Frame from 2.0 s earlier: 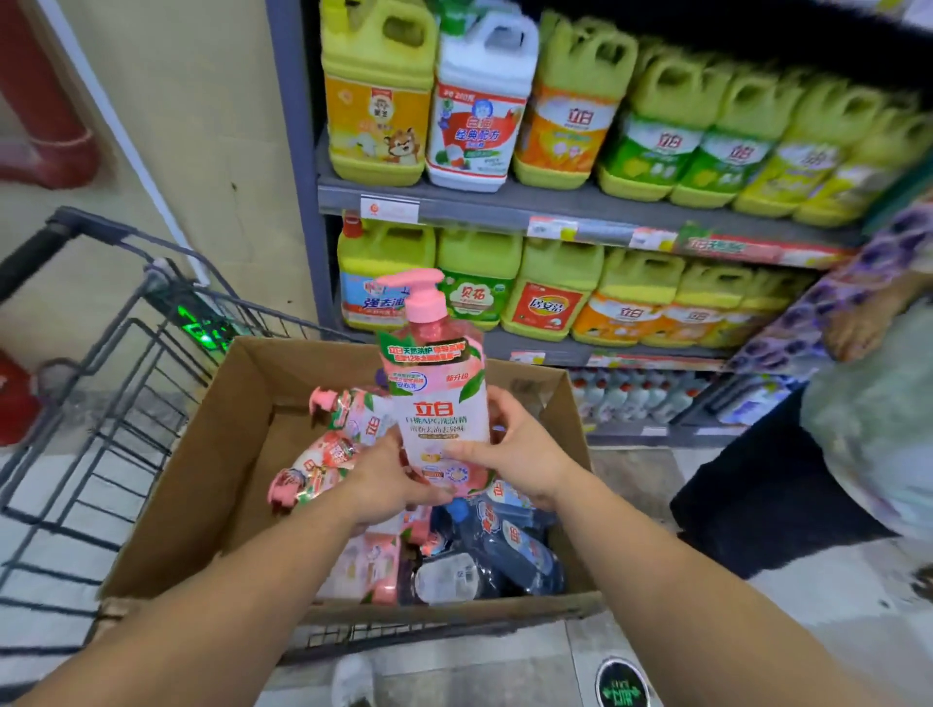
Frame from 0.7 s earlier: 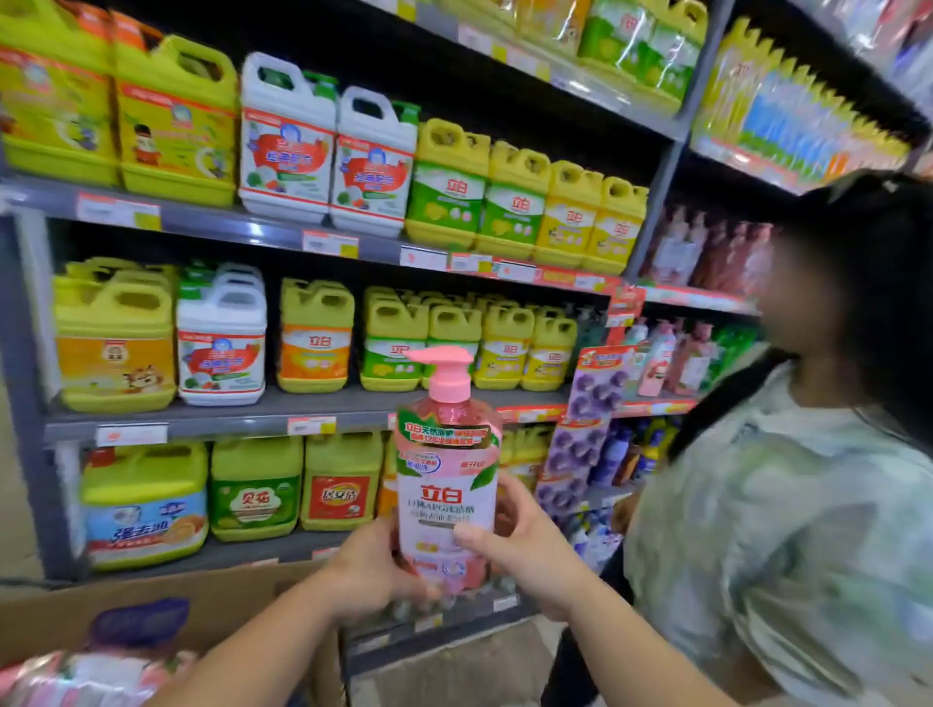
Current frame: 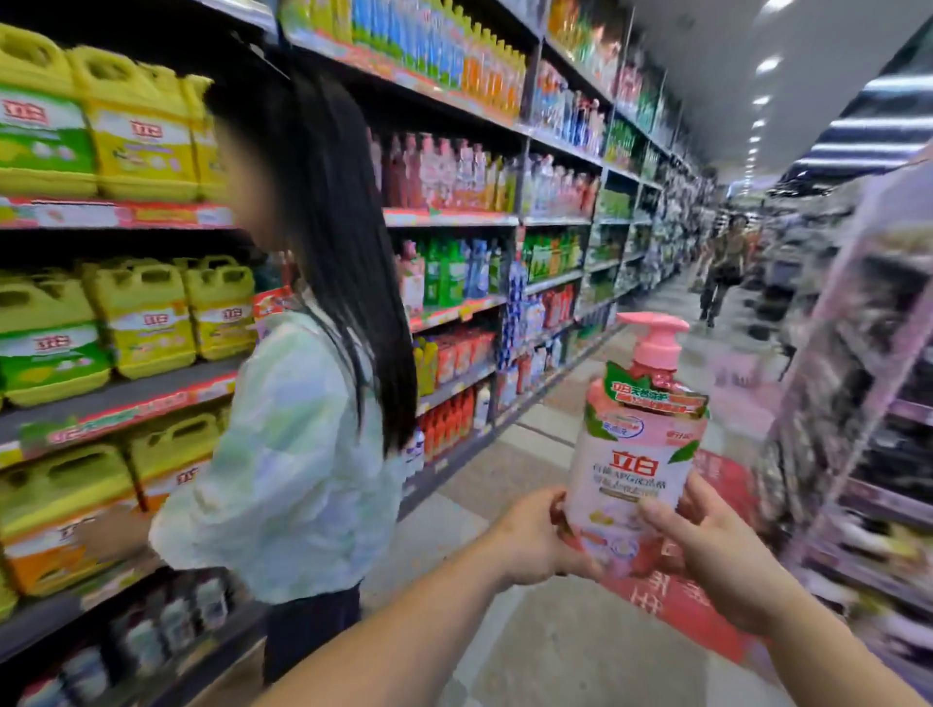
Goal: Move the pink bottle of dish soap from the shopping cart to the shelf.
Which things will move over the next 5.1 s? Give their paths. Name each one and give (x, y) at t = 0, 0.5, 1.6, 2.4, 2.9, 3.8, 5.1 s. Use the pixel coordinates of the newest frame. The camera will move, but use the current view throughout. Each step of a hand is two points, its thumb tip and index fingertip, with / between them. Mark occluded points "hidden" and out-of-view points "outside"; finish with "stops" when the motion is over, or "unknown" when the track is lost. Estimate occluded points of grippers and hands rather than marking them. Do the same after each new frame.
pink pump bottle of dish soap: (633, 466) (606, 321) (452, 187) (382, 170) (384, 174) stops
left hand: (592, 576)/(594, 526) (594, 392)/(590, 366) (446, 232)/(437, 222) (385, 209)/(371, 205) (383, 209)/(376, 206) (381, 209)/(367, 203) (364, 197)/(345, 191)
right hand: (634, 509)/(629, 470) (616, 338)/(615, 327) (455, 196)/(453, 192) (385, 174)/(377, 173) (384, 197)/(379, 180) (385, 196)/(385, 183) (364, 195)/(356, 190)

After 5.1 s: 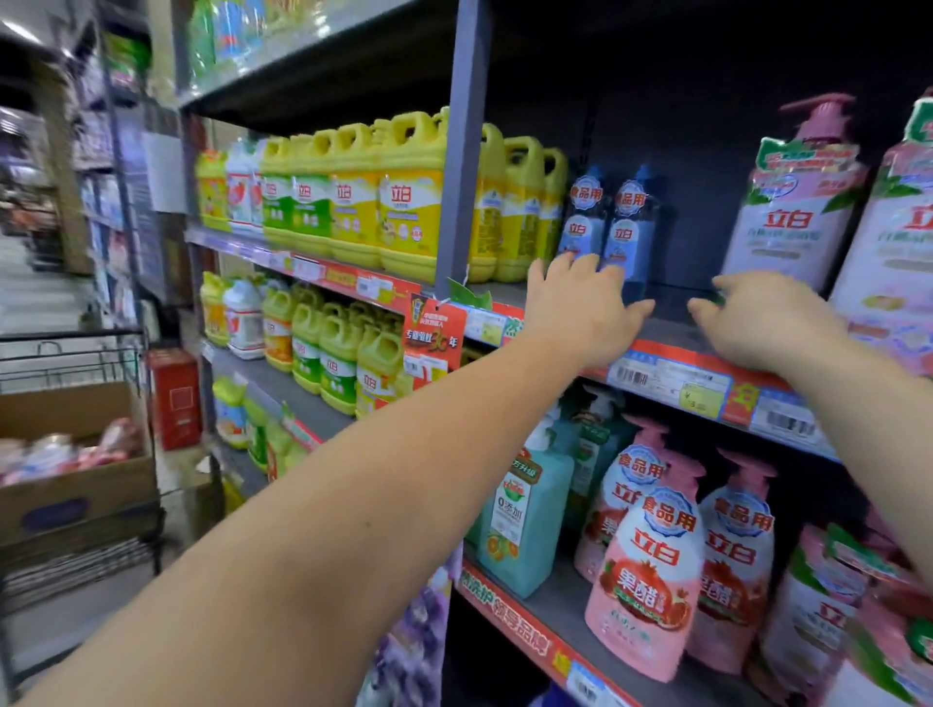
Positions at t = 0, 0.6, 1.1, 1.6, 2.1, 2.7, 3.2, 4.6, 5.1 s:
pink pump bottle of dish soap: (117, 442) (117, 442) (117, 442) (117, 442) (117, 442) (117, 442) (104, 443) (123, 333) (221, 318)
left hand: (649, 299)/(613, 279) (317, 382)/(299, 348) outside outside outside (18, 431)/(7, 429) (65, 453)/(55, 450) (93, 374)/(116, 359) (193, 380)/(221, 354)
right hand: (692, 299)/(718, 287) (350, 364)/(388, 360) outside/(2, 463) outside outside/(13, 380) (77, 419)/(102, 409) (97, 446)/(138, 439) (92, 344)/(134, 331) (195, 323)/(229, 319)

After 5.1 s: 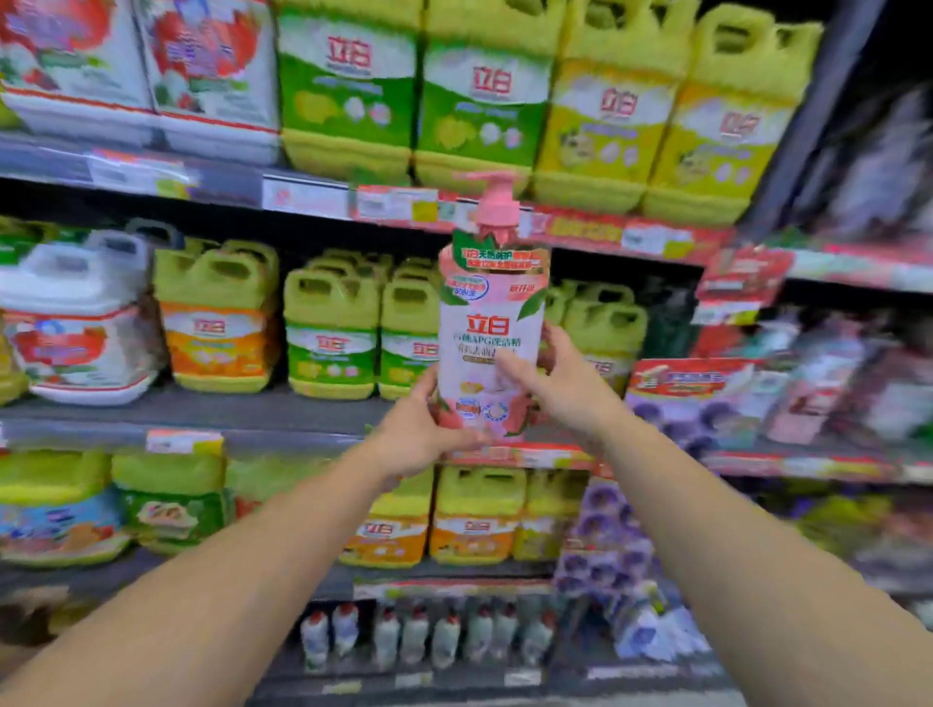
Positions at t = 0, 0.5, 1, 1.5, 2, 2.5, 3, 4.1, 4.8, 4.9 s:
pink pump bottle of dish soap: (491, 332) outside outside outside outside outside outside hidden hidden hidden
left hand: (485, 445)/(468, 389) (902, 387)/(871, 320) outside (922, 235)/(888, 212) (892, 247)/(865, 236) (902, 247)/(863, 236) (911, 237)/(877, 232) (349, 588)/(255, 561) outside outside
right hand: (494, 354)/(512, 329) outside outside outside outside outside outside (346, 560)/(302, 488) outside outside

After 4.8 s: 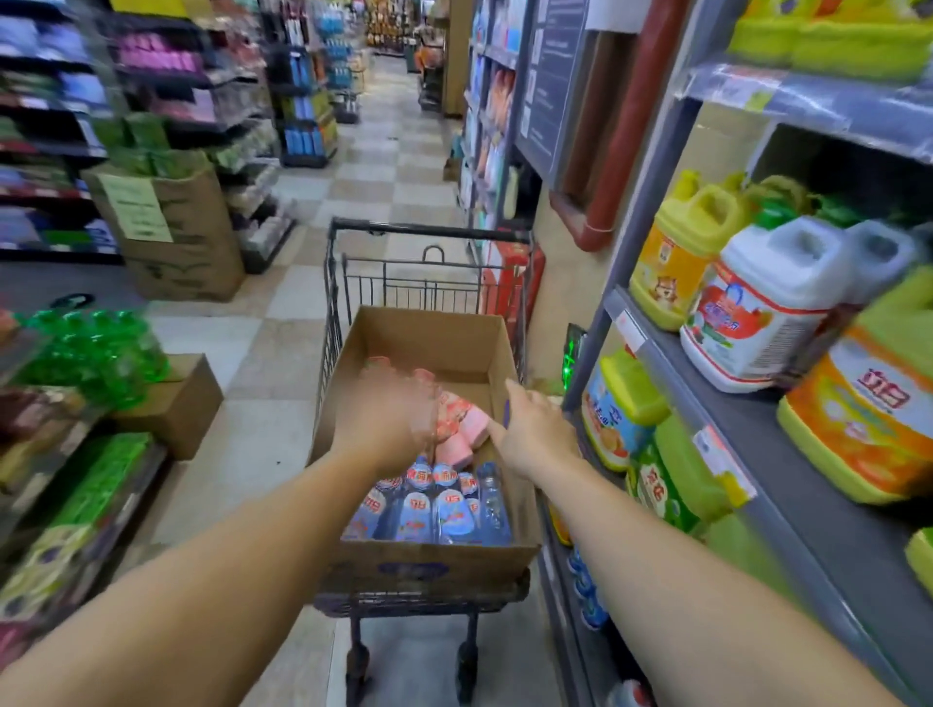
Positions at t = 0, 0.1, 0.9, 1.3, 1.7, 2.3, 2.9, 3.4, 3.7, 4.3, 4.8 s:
pink pump bottle of dish soap: (423, 405) (423, 405) (423, 405) (413, 414) (418, 410) (470, 335) (746, 389) hidden hidden hidden hidden
left hand: (432, 425)/(408, 378) (417, 420)/(392, 376) (399, 436)/(386, 413) (397, 458)/(388, 429) (400, 453)/(392, 430) (449, 405)/(452, 376) (650, 509)/(669, 451) outside unknown
right hand: (492, 415)/(510, 375) (480, 410)/(495, 375) (416, 425)/(427, 414) (404, 425)/(427, 423) (408, 423)/(425, 421) (457, 355)/(491, 331) (714, 422)/(801, 386) unknown

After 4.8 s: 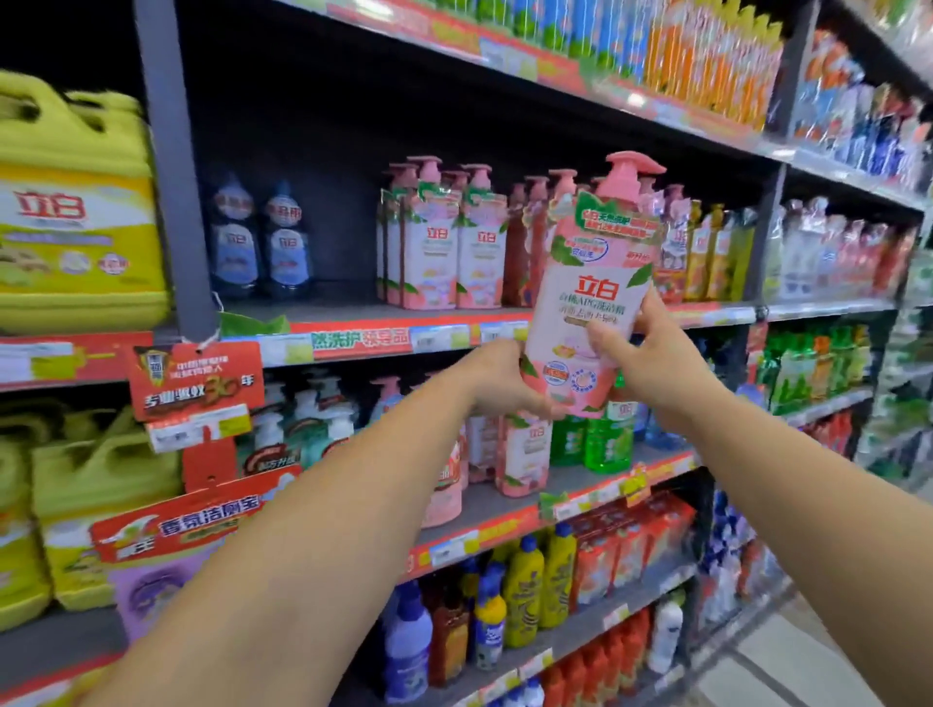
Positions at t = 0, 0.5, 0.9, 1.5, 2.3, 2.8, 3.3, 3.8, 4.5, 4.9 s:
pink pump bottle of dish soap: (589, 303) (530, 220) (494, 245) (490, 245) (493, 235) stops
left hand: (564, 419)/(553, 385) (521, 300)/(501, 283) (505, 309)/(471, 305) (517, 303)/(481, 300) (480, 270)/(448, 250) (76, 577)/outside unknown
right hand: (589, 321)/(604, 280) (535, 231)/(538, 215) (508, 253)/(507, 229) (503, 285)/(500, 248) (509, 272)/(517, 226) (68, 544)/(53, 453) unknown

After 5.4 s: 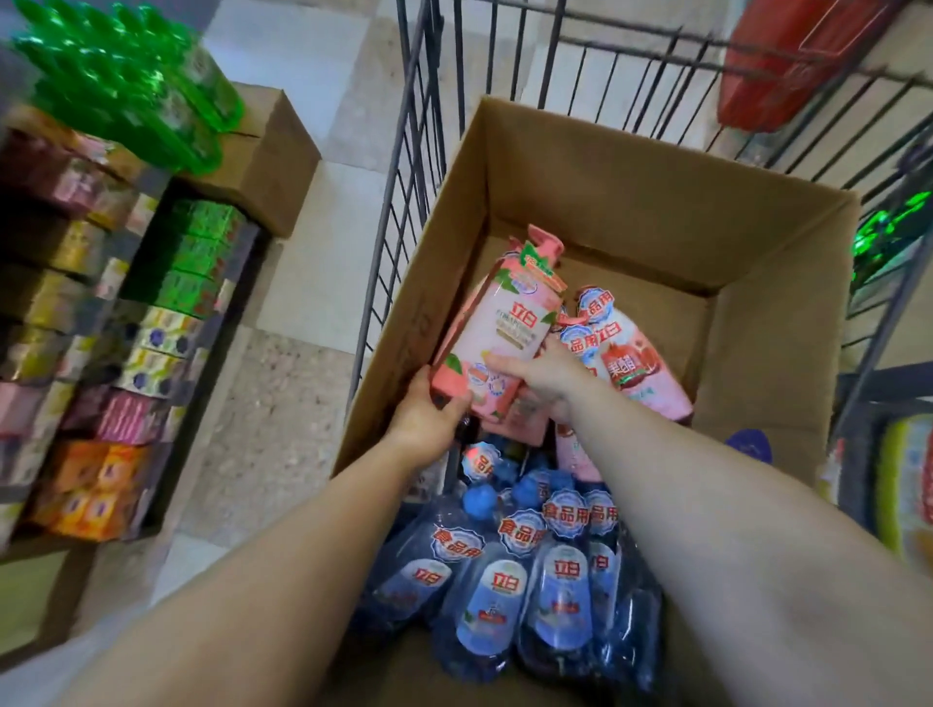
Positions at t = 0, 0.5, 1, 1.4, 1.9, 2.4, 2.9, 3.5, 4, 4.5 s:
pink pump bottle of dish soap: (500, 332) (496, 325) (690, 342) hidden hidden hidden hidden hidden hidden hidden
left hand: (467, 388)/(427, 362) (478, 415)/(452, 389) (547, 499)/(552, 393) unknown
right hand: (477, 366)/(499, 349) (481, 371)/(508, 325) (585, 442)/(762, 341) unknown

